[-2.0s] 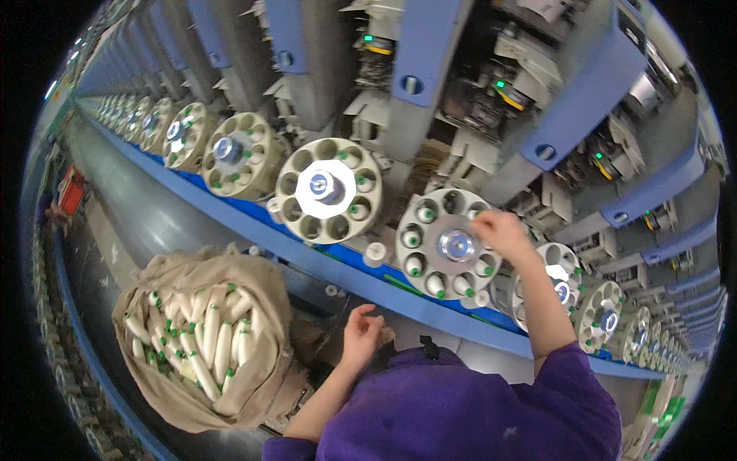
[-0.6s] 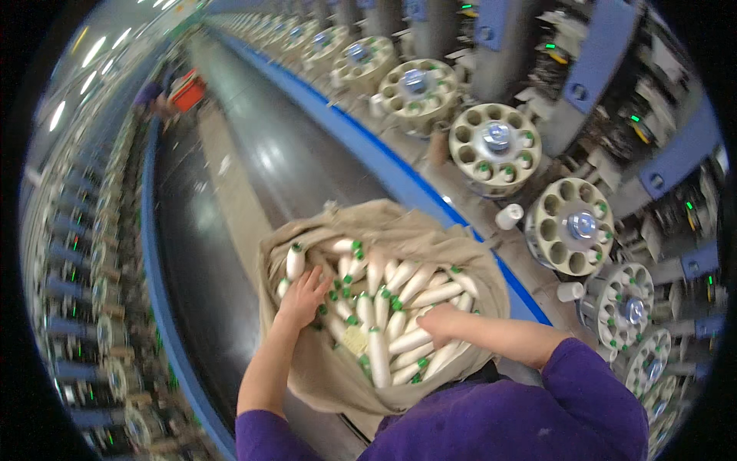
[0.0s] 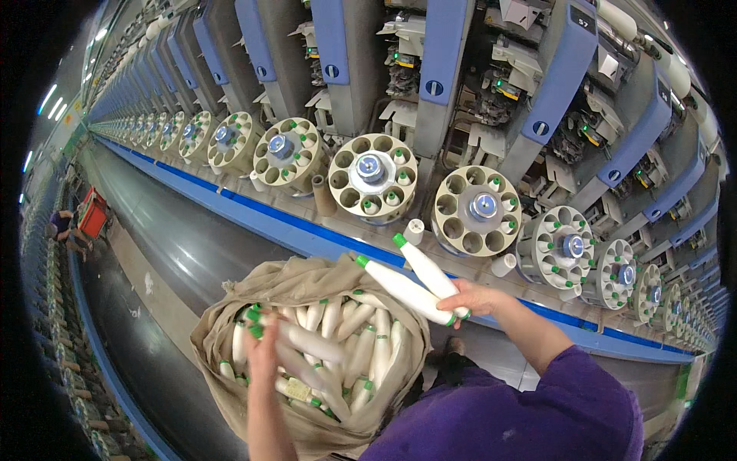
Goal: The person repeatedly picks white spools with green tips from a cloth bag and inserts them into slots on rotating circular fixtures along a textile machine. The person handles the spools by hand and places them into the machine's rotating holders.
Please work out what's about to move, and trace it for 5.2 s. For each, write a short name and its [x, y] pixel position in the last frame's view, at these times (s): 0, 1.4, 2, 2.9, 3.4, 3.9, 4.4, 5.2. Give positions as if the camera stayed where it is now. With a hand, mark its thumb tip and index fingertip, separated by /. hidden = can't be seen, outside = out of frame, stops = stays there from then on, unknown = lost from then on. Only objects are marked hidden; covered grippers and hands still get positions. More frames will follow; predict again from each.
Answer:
bunch of white green-tipped spools: [297, 352] [470, 230] [452, 223] hidden hidden hidden hidden hidden
white spool with green tip: hidden hidden hidden hidden [487, 221] [467, 249] [475, 260] [472, 238]
left hand: [279, 321]/[282, 319] [482, 232]/[487, 216] [420, 176]/[439, 171] [454, 188]/[451, 179] [457, 174]/[459, 166] [468, 263]/[469, 253] [480, 303]/[488, 292] [486, 284]/[482, 255]
right hand: [438, 306]/[428, 299] [506, 235]/[499, 235] [475, 216]/[466, 214] [460, 202]/[457, 206] [479, 165]/[462, 176] [495, 202]/[491, 199] [490, 256]/[487, 273] [511, 195]/[511, 201]

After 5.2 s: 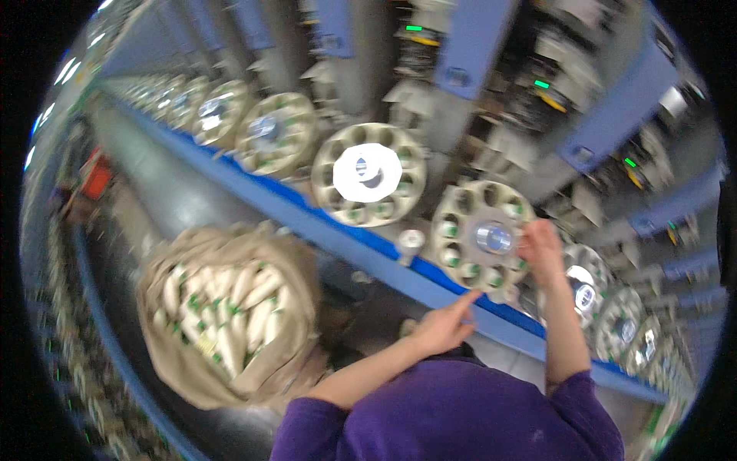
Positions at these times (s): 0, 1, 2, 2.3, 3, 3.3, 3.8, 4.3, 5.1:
bunch of white green-tipped spools: hidden [199, 317] [225, 304] [209, 253] [284, 163] [306, 155] [293, 183] [291, 196] [318, 184]
white spool with green tip: hidden [274, 335] [261, 256] [280, 223] [353, 206] [353, 206] hidden hidden hidden
left hand: [472, 328]/[476, 294] [208, 321]/[198, 295] [190, 270]/[209, 271] [178, 221]/[195, 223] [277, 150]/[282, 139] [318, 149]/[317, 139] [286, 142]/[286, 142] [261, 158]/[285, 151] [320, 191]/[328, 169]
right hand: [527, 229]/[525, 234] [281, 347]/[286, 320] [260, 287]/[273, 267] [302, 200]/[283, 230] [325, 175]/[322, 181] [345, 176]/[350, 183] [307, 176]/[313, 160] [347, 162]/[339, 169] [359, 175]/[352, 184]

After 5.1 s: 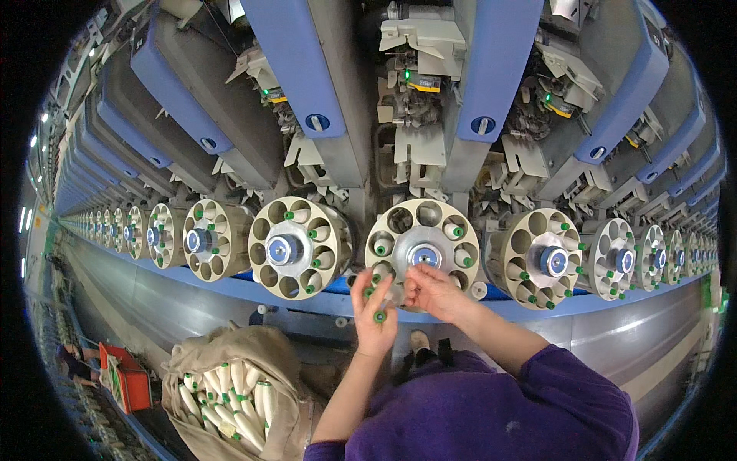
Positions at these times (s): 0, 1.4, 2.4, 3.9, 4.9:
left hand: [384, 300]/[384, 277] [440, 350]/[441, 336] [387, 348]/[373, 329] [213, 387]/[204, 369] [225, 370]/[226, 364]
right hand: [414, 267]/[410, 278] [453, 301]/[455, 314] [430, 249]/[438, 237] [230, 360]/[224, 347] [232, 353]/[231, 367]

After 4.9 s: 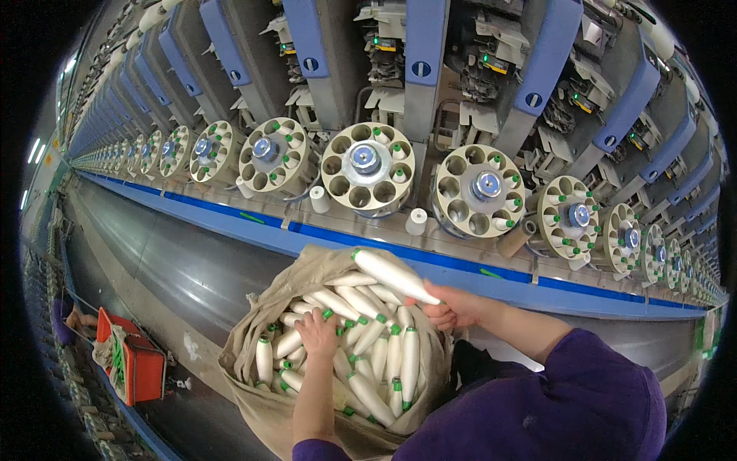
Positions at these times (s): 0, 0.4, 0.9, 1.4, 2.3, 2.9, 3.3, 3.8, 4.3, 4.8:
white spool with green tip: [394, 275] [523, 217] [511, 226] [522, 227] stops
bunch of white green-tipped spools: hidden [326, 350] [437, 247] [459, 191] [413, 196] [467, 180] hidden hidden hidden hidden
white spool with green tip: hidden hidden hidden hidden [471, 211] [489, 218] [503, 226] stops
left hand: [330, 329]/[332, 321] [334, 328]/[318, 312] [390, 214]/[394, 210] [453, 166]/[444, 170] [370, 131]/[395, 135] [460, 157]/[456, 158] [526, 226]/[530, 244] [457, 219]/[451, 205] [465, 194]/[464, 199] [465, 188]/[458, 186]
right hand: [426, 286]/[410, 307] [534, 231]/[538, 226] [522, 228]/[528, 222] [518, 186]/[517, 190] [481, 217]/[469, 217] [479, 216]/[482, 215] [521, 176]/[515, 184] [546, 148]/[549, 163] [497, 201]/[491, 212] [525, 174]/[522, 191]

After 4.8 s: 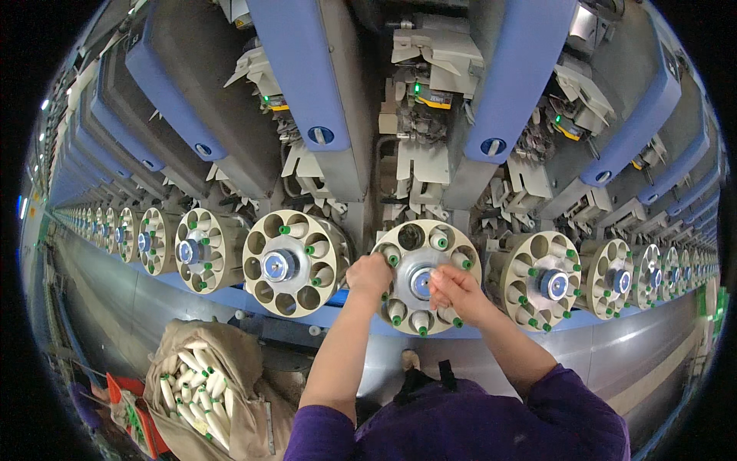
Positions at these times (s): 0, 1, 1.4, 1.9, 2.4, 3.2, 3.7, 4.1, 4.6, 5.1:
beige cloth bag of spools: [213, 394] [213, 394] [213, 394] [213, 394] [213, 394] [181, 407] [162, 429] [113, 324] stops
white spool with green tip: [397, 312] [383, 307] [386, 317] [389, 313] hidden hidden hidden hidden hidden hidden
bunch of white green-tipped spools: hidden hidden hidden hidden hidden hidden hidden [231, 437] [232, 433] [183, 435]
white spool with green tip: hidden hidden hidden hidden hidden hidden [255, 403] [255, 403] [247, 399] [198, 386]
white spool with green tip: hidden hidden hidden hidden hidden hidden [263, 412] [263, 412] [244, 400] [191, 384]
left hand: [383, 269]/[378, 265] [396, 348]/[391, 341] [405, 365]/[405, 357] [386, 330]/[368, 308] [230, 435]/[212, 428] [261, 452]/[260, 447] outside [219, 447]/[212, 435] [207, 421]/[204, 409] [162, 424]/[165, 411]
right hand: [438, 271]/[434, 292] [417, 292]/[412, 294] [386, 302]/[396, 310] [443, 289]/[438, 297] [393, 274]/[397, 262] [285, 434]/[284, 420] [270, 392]/[254, 388] [274, 400]/[258, 395] [261, 398]/[246, 388] [193, 403]/[198, 381]

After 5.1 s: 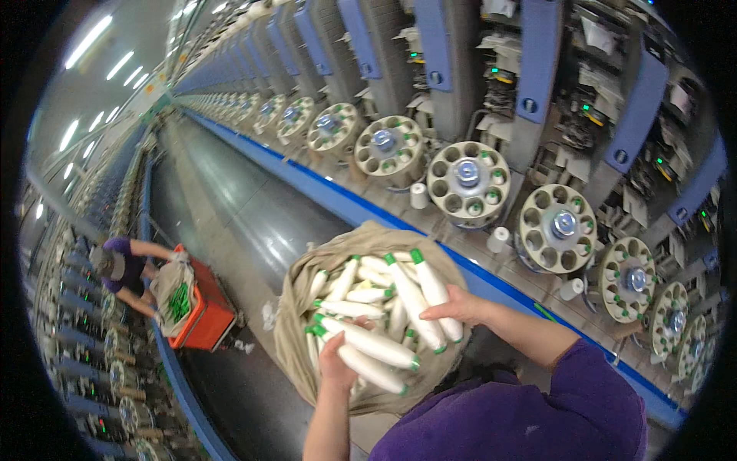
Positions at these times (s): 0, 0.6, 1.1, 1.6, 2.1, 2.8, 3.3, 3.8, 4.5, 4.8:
bunch of white green-tipped spools: [368, 355] [451, 282] [536, 243] [547, 246] [549, 248] [520, 227] [514, 209] [510, 214] hidden hidden
white spool with green tip: [436, 295] [518, 259] hidden hidden hidden hidden hidden hidden hidden hidden
left hand: [342, 333]/[352, 318] [426, 250]/[441, 243] [540, 232]/[541, 217] [559, 256]/[574, 242] [554, 255]/[572, 242] [523, 192]/[522, 182] [514, 193]/[506, 172] [517, 194]/[517, 195] [502, 255]/[499, 246] [509, 253]/[513, 241]
right hand: [425, 318]/[419, 297] [527, 236]/[487, 262] [578, 225]/[569, 230] [574, 255]/[565, 259] [569, 251]/[562, 249] [535, 223]/[533, 217] [538, 196]/[530, 200] [523, 215]/[519, 214] [564, 225]/[565, 218] [560, 230]/[556, 214]

